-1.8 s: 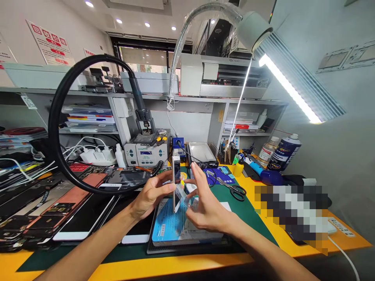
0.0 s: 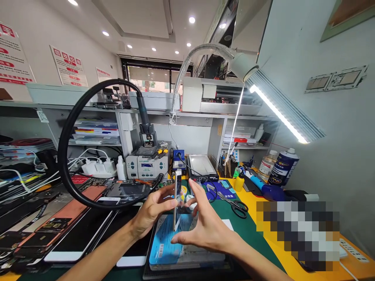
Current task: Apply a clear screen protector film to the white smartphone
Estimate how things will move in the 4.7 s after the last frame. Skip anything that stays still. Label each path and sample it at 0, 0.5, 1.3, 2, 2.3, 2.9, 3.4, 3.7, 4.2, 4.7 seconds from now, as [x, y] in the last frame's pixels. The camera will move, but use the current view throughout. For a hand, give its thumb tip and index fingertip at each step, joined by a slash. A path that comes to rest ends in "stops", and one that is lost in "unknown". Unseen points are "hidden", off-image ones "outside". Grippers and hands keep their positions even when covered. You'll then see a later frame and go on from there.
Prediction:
white smartphone: [178, 200] [177, 199] [177, 199] [176, 198] [175, 198] [175, 195] [175, 195] stops
clear screen protector: [186, 214] [186, 208] [187, 206] [186, 203] [186, 203] stops
right hand: [174, 244]/[189, 180] [180, 229]/[190, 180] [183, 228]/[186, 183] [184, 225]/[184, 185] stops

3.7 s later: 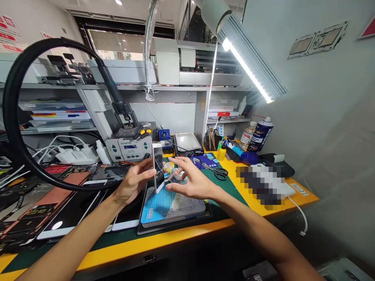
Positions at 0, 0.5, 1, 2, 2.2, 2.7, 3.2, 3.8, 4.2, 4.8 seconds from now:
clear screen protector: [170, 173] [170, 173] [170, 173] [171, 171] [170, 172] [171, 172] [171, 172] [171, 172] [171, 170] [172, 165]
right hand: [166, 190]/[166, 159] [166, 190]/[166, 160] [166, 190]/[167, 160] [167, 188]/[167, 159] [167, 189]/[167, 159] [167, 190]/[167, 161] [167, 190]/[166, 161] [167, 189]/[166, 160] [168, 188]/[167, 159] [171, 182]/[172, 154]

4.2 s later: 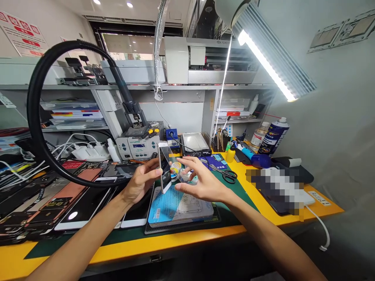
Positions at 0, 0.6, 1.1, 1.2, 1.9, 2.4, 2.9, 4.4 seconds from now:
white smartphone: [165, 167] [165, 168] [162, 166] [160, 165] [154, 166] [164, 181] [167, 185] [175, 195]
clear screen protector: [179, 171] [180, 166] [188, 162] [188, 161] [191, 161] [196, 161] [196, 160] [189, 165]
left hand: [163, 169]/[167, 158] [162, 170]/[167, 158] [157, 166]/[166, 160] [154, 164]/[164, 158] [145, 160]/[162, 157] [167, 186]/[166, 168] [170, 197]/[168, 178] [145, 170]/[143, 153]
right hand: [176, 188]/[175, 159] [179, 183]/[180, 154] [184, 173]/[189, 145] [184, 171]/[190, 145] [192, 162]/[202, 136] [192, 162]/[200, 137] [192, 163]/[200, 138] [188, 177]/[188, 144]

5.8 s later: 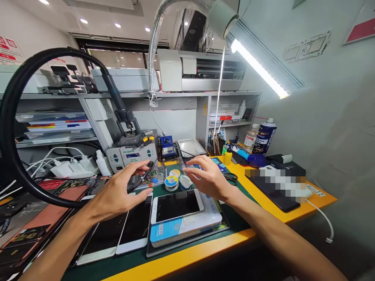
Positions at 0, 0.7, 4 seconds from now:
left hand: [150, 188]/[148, 162] [154, 195]/[152, 170] [156, 187]/[156, 176]

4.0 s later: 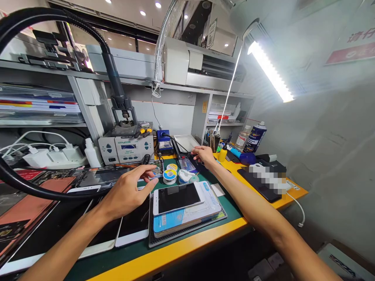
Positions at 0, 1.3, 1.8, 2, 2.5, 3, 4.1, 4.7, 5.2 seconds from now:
clear screen protector: hidden hidden hidden hidden hidden hidden [188, 126] [165, 162] [165, 164]
left hand: [159, 178]/[157, 169] [160, 183]/[160, 174] [161, 184]/[161, 175] [161, 184]/[162, 176] [162, 185]/[162, 179] [162, 185]/[162, 179] [156, 180]/[158, 169] [150, 167]/[152, 169] [150, 167]/[152, 170]

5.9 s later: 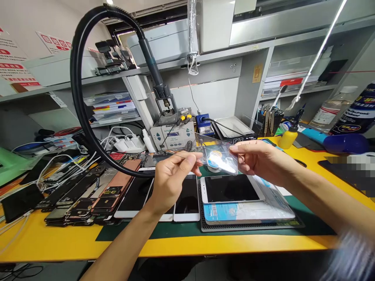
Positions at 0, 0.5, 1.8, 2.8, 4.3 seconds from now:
clear screen protector: [211, 155] [211, 156] [200, 155] [190, 155] [198, 158]
left hand: [193, 156]/[202, 157] [188, 154]/[198, 157] [189, 157]/[182, 136] [188, 159]/[179, 136] [186, 167]/[181, 133]
right hand: [230, 149]/[237, 157] [231, 151]/[237, 157] [226, 180]/[213, 139] [225, 174]/[214, 141] [228, 180]/[219, 139]

